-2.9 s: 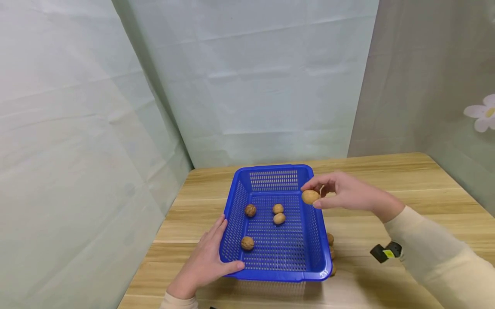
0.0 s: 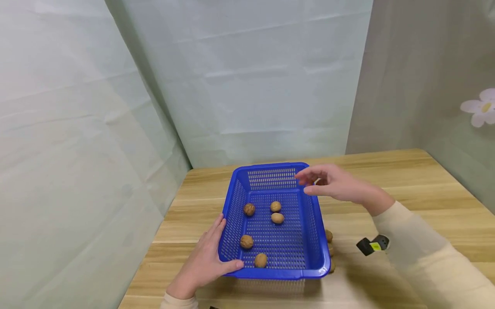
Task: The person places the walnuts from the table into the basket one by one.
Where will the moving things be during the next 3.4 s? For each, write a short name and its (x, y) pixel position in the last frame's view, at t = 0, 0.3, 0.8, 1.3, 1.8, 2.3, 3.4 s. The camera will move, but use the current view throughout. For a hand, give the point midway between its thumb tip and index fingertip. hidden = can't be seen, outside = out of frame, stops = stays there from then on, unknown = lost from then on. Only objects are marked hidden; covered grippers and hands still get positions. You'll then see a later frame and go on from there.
ridged brown walnut: (328, 236) (328, 236) (328, 236) (328, 235) (331, 231) (335, 229) (320, 192)

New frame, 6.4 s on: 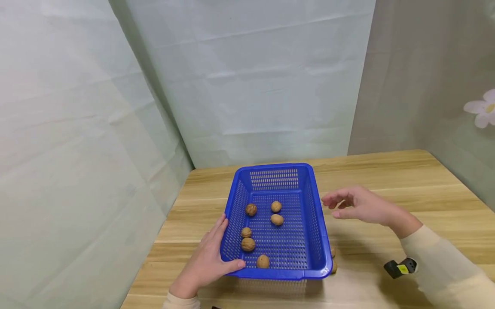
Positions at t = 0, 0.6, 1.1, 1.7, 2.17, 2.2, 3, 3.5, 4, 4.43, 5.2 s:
tan walnut with pale seam: (333, 252) (333, 252) (333, 252) (332, 250) (332, 242) (333, 240) (337, 225) (337, 224) (342, 208) (336, 192) (277, 177)

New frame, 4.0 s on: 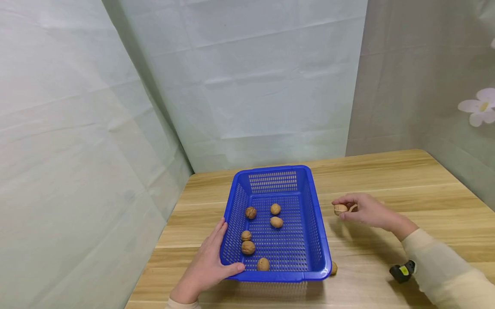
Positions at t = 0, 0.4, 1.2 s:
tan walnut with pale seam: (340, 209) (333, 194) (275, 179)
right hand: (328, 211) (320, 195) (264, 183)

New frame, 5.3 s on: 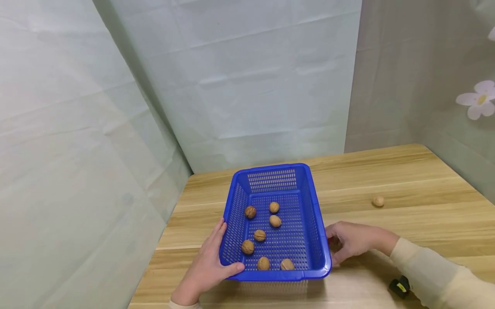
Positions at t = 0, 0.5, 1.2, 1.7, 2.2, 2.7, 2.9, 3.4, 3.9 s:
golden brown walnut: (332, 262) (332, 247) (333, 230) (340, 223) (340, 221) (336, 200) (330, 195) (308, 190) hidden
right hand: (317, 261) (313, 262) (326, 234) (330, 225) (331, 224) (324, 203) (319, 198) (296, 194) unknown

